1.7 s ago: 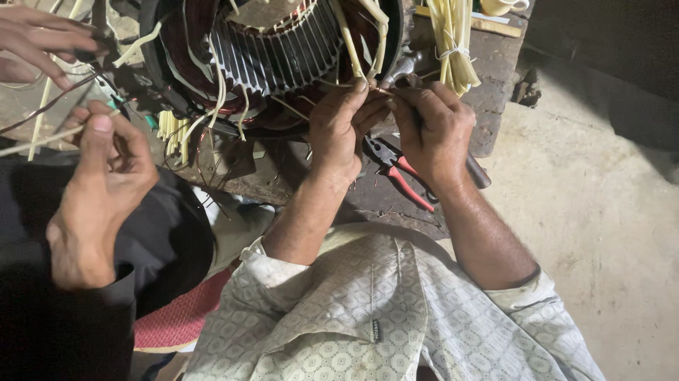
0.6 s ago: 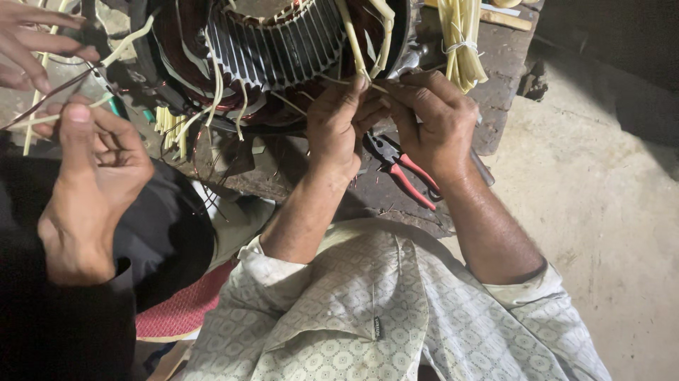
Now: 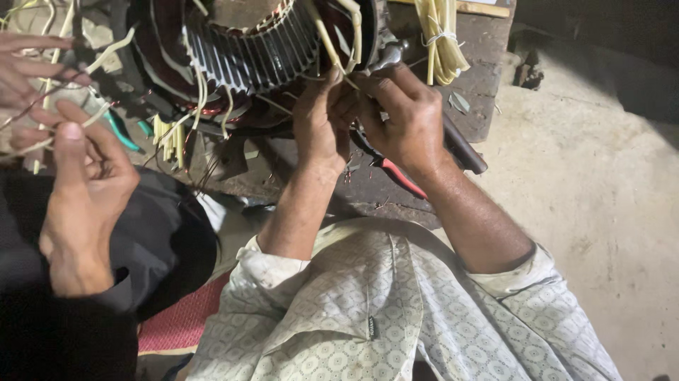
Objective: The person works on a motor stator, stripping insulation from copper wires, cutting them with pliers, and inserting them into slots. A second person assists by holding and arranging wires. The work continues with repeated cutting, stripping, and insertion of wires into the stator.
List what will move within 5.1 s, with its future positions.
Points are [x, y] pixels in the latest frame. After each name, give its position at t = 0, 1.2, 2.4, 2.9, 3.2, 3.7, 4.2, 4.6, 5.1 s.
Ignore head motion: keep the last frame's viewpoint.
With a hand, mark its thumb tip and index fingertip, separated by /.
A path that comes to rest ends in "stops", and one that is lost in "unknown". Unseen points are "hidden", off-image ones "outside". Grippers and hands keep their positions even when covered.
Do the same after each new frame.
yellow-sleeved lead wire: [327, 42] [310, 44] [313, 82] [306, 75] [307, 75] [302, 85] [299, 91] [297, 99] [304, 104]
thin cream binding cord: [351, 84] [327, 92] hidden hidden hidden hidden hidden hidden hidden
left hand: [330, 80]/[341, 81] [303, 97]/[314, 73] [334, 99]/[297, 88] [320, 96]/[302, 97] [305, 95]/[282, 89] [289, 87]/[276, 73] [293, 89]/[303, 84] [293, 97]/[305, 94] [291, 98]/[307, 108]
right hand: [363, 96]/[358, 78] [339, 89]/[339, 84] [308, 56]/[287, 54] [303, 53]/[288, 47] [300, 54]/[285, 49] [295, 54]/[283, 55] [285, 56]/[276, 57] [291, 78]/[278, 70] [291, 77]/[277, 71]

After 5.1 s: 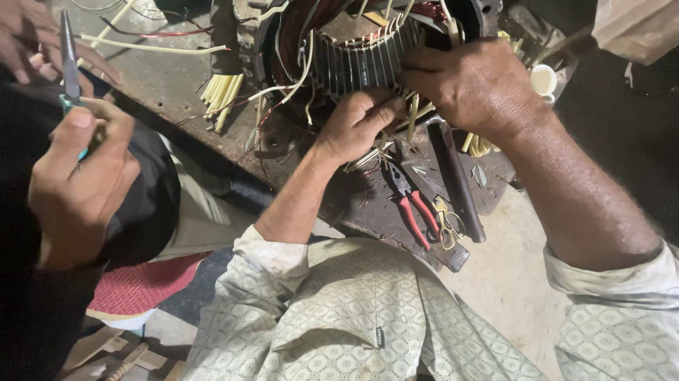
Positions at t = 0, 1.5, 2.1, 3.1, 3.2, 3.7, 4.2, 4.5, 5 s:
yellow-sleeved lead wire: [413, 114] [409, 125] [411, 123] [413, 119] [412, 122] stops
thin cream binding cord: hidden [403, 73] [396, 99] [396, 98] [397, 98] [397, 105] [397, 111] [398, 113] [393, 116]
left hand: [399, 105]/[403, 119] [387, 108]/[388, 102] [390, 110]/[382, 116] [388, 111]/[381, 113] [389, 112]/[381, 113] [372, 128]/[383, 115] [380, 129]/[383, 122] [388, 131]/[385, 125] [388, 128]/[385, 125]
right hand: [419, 87]/[408, 77] [436, 118]/[403, 96] [420, 87]/[408, 75] [424, 90]/[413, 83] [421, 88]/[413, 84] [401, 106]/[391, 109] [426, 90]/[416, 88] [426, 97]/[422, 97] [417, 102]/[406, 89]

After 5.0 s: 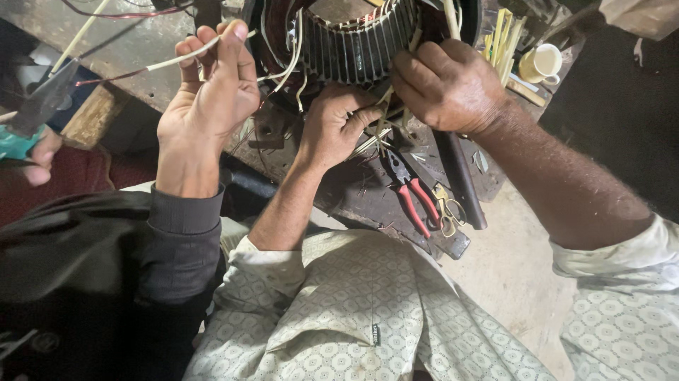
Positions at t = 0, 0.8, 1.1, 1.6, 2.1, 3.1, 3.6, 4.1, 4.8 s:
yellow-sleeved lead wire: [408, 109] [409, 107] [409, 109] [407, 113] [405, 109] [400, 99] [399, 93] [402, 94] [405, 94]
thin cream binding cord: [386, 98] [384, 94] [383, 104] [393, 86] [396, 84] [384, 120] [406, 133] [422, 126] hidden
left hand: [381, 111]/[378, 108] [373, 113]/[378, 90] [369, 112]/[371, 69] [373, 111]/[360, 69] [377, 112]/[381, 94] [364, 113]/[351, 84] [411, 147]/[406, 125] [409, 143]/[406, 130] [421, 141]/[403, 116]
right hand: [410, 82]/[398, 69] [412, 74]/[398, 74] [399, 85]/[404, 84] [430, 93]/[415, 83] [428, 93]/[415, 93] [430, 134]/[429, 133] [421, 136]/[418, 132] [434, 129]/[435, 121] [431, 106]/[414, 98]

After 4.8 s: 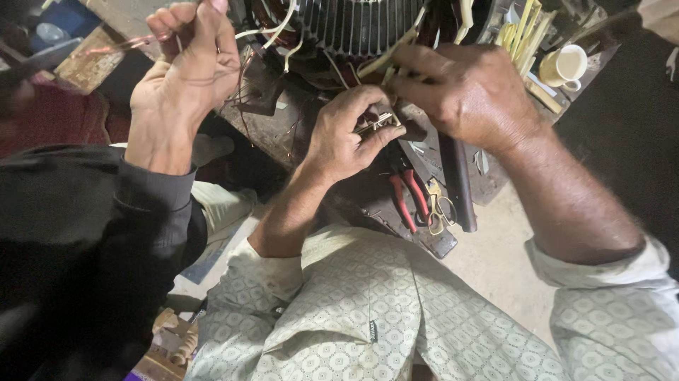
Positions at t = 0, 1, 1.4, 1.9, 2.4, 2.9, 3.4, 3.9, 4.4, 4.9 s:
yellow-sleeved lead wire: [390, 76] [393, 75] [395, 75] [390, 80] [386, 84] [387, 83] [388, 81] [386, 85] [373, 82] [395, 82]
left hand: [402, 131]/[387, 101] [409, 100]/[384, 106] [404, 99]/[386, 100] [397, 121]/[376, 104] [380, 116]/[371, 77] [386, 107]/[378, 69] [388, 112]/[376, 77] [374, 111]/[359, 79] [356, 82]/[352, 79] [385, 147]/[364, 119]
right hand: [416, 93]/[398, 81] [429, 78]/[417, 61] [425, 80]/[413, 67] [421, 94]/[412, 82] [425, 85]/[405, 79] [425, 73]/[402, 81] [424, 75]/[407, 70] [408, 100]/[396, 88] [399, 95]/[397, 73] [393, 110]/[387, 95]

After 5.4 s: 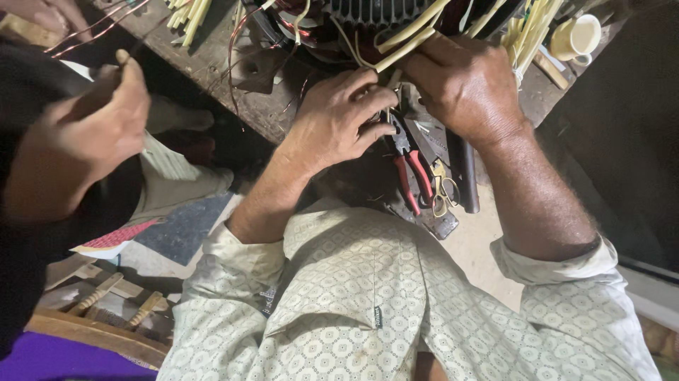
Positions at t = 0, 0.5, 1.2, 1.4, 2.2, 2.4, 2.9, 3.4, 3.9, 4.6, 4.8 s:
left hand: [395, 134]/[388, 99] [395, 126]/[386, 105] [404, 127]/[374, 69] [406, 123]/[381, 76] [386, 96]/[374, 83] [404, 102]/[379, 77] [400, 91]/[383, 71] [389, 98]/[371, 78] [376, 100]/[372, 86] [384, 90]/[380, 78] [380, 90]/[379, 80]
right hand: [416, 79]/[411, 63] [411, 82]/[407, 62] [405, 76]/[397, 69] [424, 58]/[414, 53] [418, 73]/[414, 55] [415, 79]/[410, 55] [415, 73]/[416, 57] [419, 68]/[413, 59] [424, 69]/[424, 66] [412, 114]/[396, 86] [424, 86]/[407, 75]

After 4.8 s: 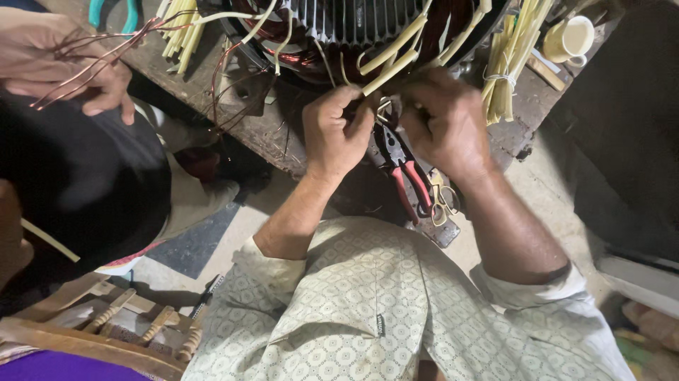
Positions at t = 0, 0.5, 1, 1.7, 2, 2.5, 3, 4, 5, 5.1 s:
left hand: [368, 102]/[366, 92] [372, 96]/[358, 98] [374, 94]/[369, 87] [373, 94]/[364, 80] [359, 115]/[352, 79] [359, 114]/[356, 77] [336, 106]/[353, 68] [352, 104]/[357, 95] [364, 98]/[338, 81] [357, 98]/[337, 80]
right hand: [410, 97]/[393, 87] [400, 61]/[397, 64] [394, 91]/[388, 71] [392, 87]/[384, 78] [387, 100]/[381, 89] [392, 92]/[384, 93] [376, 94]/[377, 88] [410, 89]/[408, 84] [410, 92]/[419, 83] [414, 94]/[420, 87]

